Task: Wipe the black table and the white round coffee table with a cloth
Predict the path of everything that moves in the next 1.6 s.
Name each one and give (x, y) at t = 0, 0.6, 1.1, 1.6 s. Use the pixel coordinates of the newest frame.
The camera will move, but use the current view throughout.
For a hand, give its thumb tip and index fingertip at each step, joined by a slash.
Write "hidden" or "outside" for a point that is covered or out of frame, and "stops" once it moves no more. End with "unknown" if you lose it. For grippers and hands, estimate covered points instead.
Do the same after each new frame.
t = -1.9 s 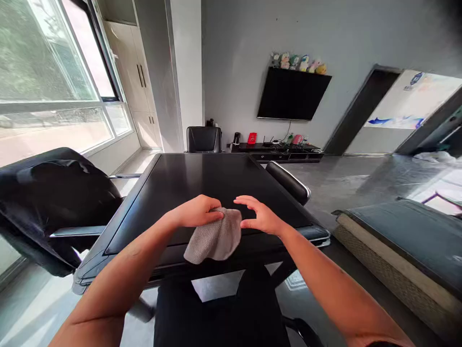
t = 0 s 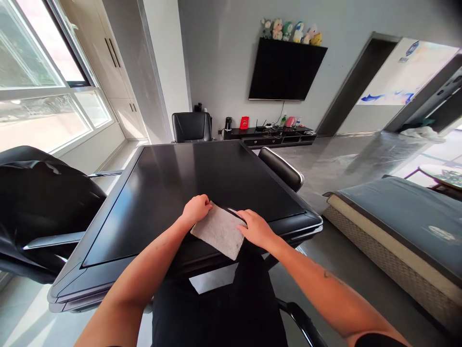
light gray cleaning cloth: (220, 230) (217, 232) (227, 211) (233, 210)
left hand: (211, 205)/(208, 206) (212, 217)/(212, 208) (215, 195)/(223, 191) (238, 255)/(245, 249)
right hand: (240, 225)/(235, 215) (222, 210)/(218, 208) (241, 189)/(238, 189) (247, 221)/(241, 210)

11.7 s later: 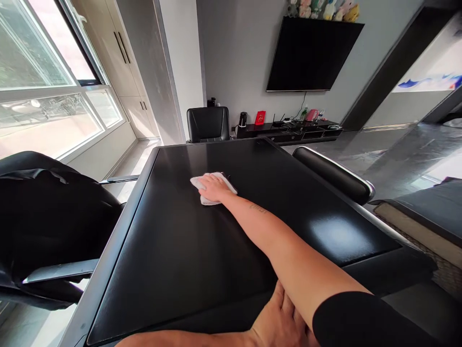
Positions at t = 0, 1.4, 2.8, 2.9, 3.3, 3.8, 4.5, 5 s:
light gray cleaning cloth: (213, 187) (273, 200) (338, 209) (355, 213) (344, 219) (270, 260) (347, 252) (400, 245)
left hand: (315, 344)/(325, 315) (299, 333)/(318, 300) (295, 333)/(317, 300) (293, 331)/(316, 301) (299, 325)/(317, 300) outside outside outside
right hand: (200, 189)/(198, 181) (256, 199)/(253, 187) (328, 203)/(324, 193) (341, 204)/(339, 195) (328, 213)/(326, 200) (250, 272)/(242, 241) (331, 254)/(318, 230) (386, 238)/(378, 221)

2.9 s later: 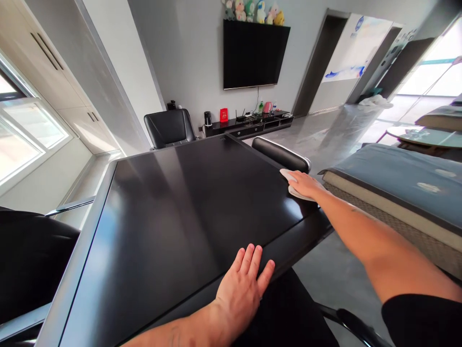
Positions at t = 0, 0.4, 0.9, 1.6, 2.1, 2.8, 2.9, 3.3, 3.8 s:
light gray cleaning cloth: (299, 184) (291, 191) (233, 242) (292, 217) (327, 201) (249, 260) (248, 260) (277, 242) (314, 200)
left hand: (261, 294)/(272, 262) (264, 286)/(273, 262) (286, 343)/(277, 335) (264, 346)/(261, 343) (264, 345)/(261, 342) (257, 343)/(263, 336) unknown
right hand: (288, 180)/(287, 172) (279, 189)/(277, 179) (217, 257)/(208, 232) (281, 221)/(270, 205) (318, 198)/(313, 186) (233, 287)/(226, 250) (229, 292)/(222, 254) (268, 258)/(255, 231) (300, 198)/(296, 186)

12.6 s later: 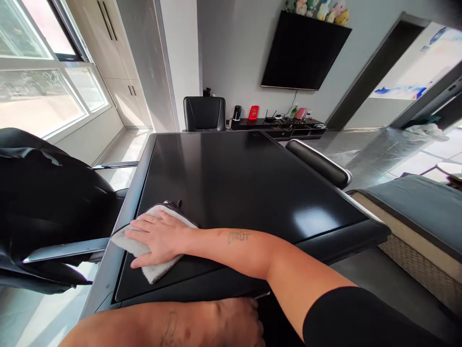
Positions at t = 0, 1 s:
light gray cleaning cloth: (154, 241) (359, 216)
right hand: (129, 264)/(127, 236) (339, 201)/(345, 194)

